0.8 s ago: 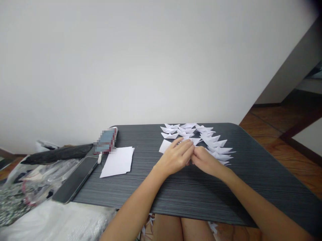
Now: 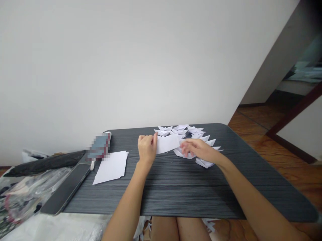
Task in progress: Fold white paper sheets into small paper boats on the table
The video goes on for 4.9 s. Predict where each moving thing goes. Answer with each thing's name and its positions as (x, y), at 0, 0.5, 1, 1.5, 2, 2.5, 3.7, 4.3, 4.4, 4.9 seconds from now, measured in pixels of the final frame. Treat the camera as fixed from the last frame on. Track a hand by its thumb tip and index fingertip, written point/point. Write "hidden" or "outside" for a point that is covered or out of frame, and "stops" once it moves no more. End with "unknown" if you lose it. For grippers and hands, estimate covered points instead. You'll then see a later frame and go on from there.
white paper sheet being folded: (168, 143) (183, 137) (179, 148) (180, 151) (180, 147) (183, 154) (182, 150) (184, 149) (182, 150) (184, 152)
left hand: (156, 134)/(153, 146) (152, 133)/(153, 145) (176, 144)/(176, 146) (173, 143)/(175, 142) (178, 146)/(178, 149) (182, 151)/(180, 156) (170, 139)/(170, 145) (175, 144)/(177, 138) (177, 145)/(179, 138) (179, 150)/(181, 140)
right hand: (183, 146)/(181, 147) (188, 139)/(188, 143) (179, 147)/(175, 145) (183, 146)/(176, 147) (187, 143)/(178, 141) (180, 146)/(179, 149) (180, 145)/(181, 151) (184, 141)/(184, 146) (182, 143)/(182, 149) (183, 143)/(182, 149)

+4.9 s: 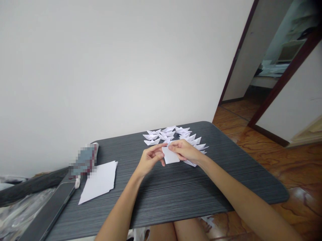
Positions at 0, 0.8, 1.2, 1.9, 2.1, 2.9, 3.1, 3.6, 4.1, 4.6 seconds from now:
white paper sheet being folded: (171, 155) (167, 147) (170, 149) (171, 151) (172, 152) (170, 151) (166, 148) (167, 146) (166, 150) (167, 152)
left hand: (165, 154)/(167, 144) (162, 149)/(162, 147) (164, 150)/(162, 150) (167, 152)/(171, 156) (168, 151)/(171, 155) (166, 149)/(167, 155) (161, 147)/(161, 141) (163, 150)/(165, 154) (161, 148)/(163, 150) (161, 148)/(164, 151)
right hand: (168, 147)/(169, 153) (168, 144)/(168, 146) (169, 142)/(171, 142) (169, 143)/(173, 144) (168, 144)/(172, 144) (170, 149)/(164, 139) (173, 146)/(167, 140) (169, 145)/(168, 149) (171, 149)/(163, 147) (173, 150)/(165, 150)

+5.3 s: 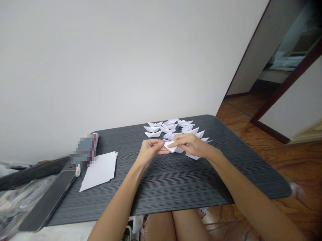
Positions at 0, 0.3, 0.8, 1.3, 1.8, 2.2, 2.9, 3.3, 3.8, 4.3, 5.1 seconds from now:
white paper sheet being folded: (171, 146) (171, 146) (171, 146) (172, 145) (170, 146) (171, 141) (166, 136) (166, 140) (168, 136) stops
left hand: (166, 142)/(168, 143) (166, 142)/(170, 143) (167, 143)/(168, 143) (167, 145)/(169, 143) (166, 146)/(170, 147) (165, 144)/(168, 143) (159, 137)/(158, 135) (164, 145)/(168, 142) (171, 146)/(170, 145) (168, 143)/(163, 142) (167, 143)/(163, 134)
right hand: (176, 145)/(167, 147) (177, 145)/(169, 148) (176, 147)/(167, 149) (173, 143)/(170, 144) (174, 139)/(173, 143) (170, 139)/(169, 138) (171, 139)/(167, 130) (173, 138)/(167, 137) (169, 143)/(169, 123) (169, 144)/(169, 123) (174, 139)/(169, 127)

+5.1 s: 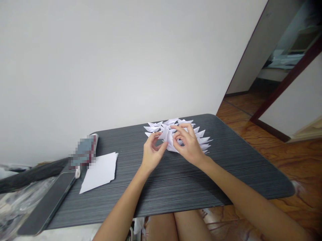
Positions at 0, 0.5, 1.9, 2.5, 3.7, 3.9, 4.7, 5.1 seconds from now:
white paper sheet being folded: (168, 136) (171, 138) (168, 141) (173, 142) (175, 140) (171, 139) (175, 144) (177, 145)
left hand: (168, 143)/(163, 134) (171, 145)/(170, 143) (163, 141)/(163, 140) (169, 143)/(169, 138) (172, 143)/(170, 139) (168, 142)/(167, 139) (173, 147)/(177, 146) (177, 147)/(179, 147)
right hand: (175, 139)/(170, 127) (171, 143)/(168, 144) (173, 140)/(165, 138) (172, 138)/(169, 138) (174, 140)/(168, 135) (176, 139)/(168, 134) (171, 136)/(168, 140) (172, 136)/(171, 142)

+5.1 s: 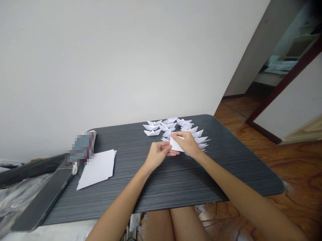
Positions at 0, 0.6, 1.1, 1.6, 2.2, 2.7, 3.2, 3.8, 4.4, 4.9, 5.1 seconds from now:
white paper sheet being folded: (176, 143) (173, 141) (169, 141) (166, 151) (168, 145) (168, 135) (160, 153) (162, 168) (161, 166) stops
left hand: (176, 145)/(178, 146) (173, 141)/(174, 144) (166, 141)/(167, 141) (167, 142)/(168, 147) (163, 140)/(162, 146) (168, 139)/(166, 148) (161, 145)/(159, 149) (159, 178)/(162, 169) (158, 174)/(162, 168) (157, 168)/(162, 166) (157, 167)/(162, 167)
right hand: (171, 135)/(170, 140) (172, 133)/(172, 139) (169, 144)/(170, 146) (167, 152)/(172, 154) (169, 139)/(172, 141) (174, 132)/(171, 130) (166, 158)/(158, 154) (167, 174)/(159, 168) (165, 168)/(162, 169) stops

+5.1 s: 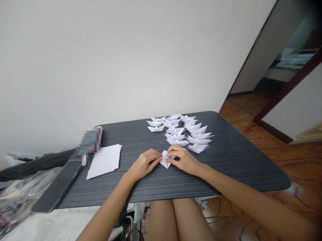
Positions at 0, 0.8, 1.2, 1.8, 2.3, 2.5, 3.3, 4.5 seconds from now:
white paper sheet being folded: (166, 159) (166, 159) (165, 144) (167, 133) (168, 134) (169, 135) (170, 137) (168, 138)
left hand: (161, 160)/(165, 160) (160, 155)/(162, 158) (157, 143)/(160, 144) (161, 133)/(163, 133) (163, 136)/(164, 136) stops
right hand: (167, 162)/(166, 161) (168, 158)/(169, 158) (168, 143)/(167, 141) (166, 137)/(163, 132) (166, 134)/(166, 133) (167, 133)/(170, 134) (167, 135)/(175, 136) (168, 138)/(167, 138)

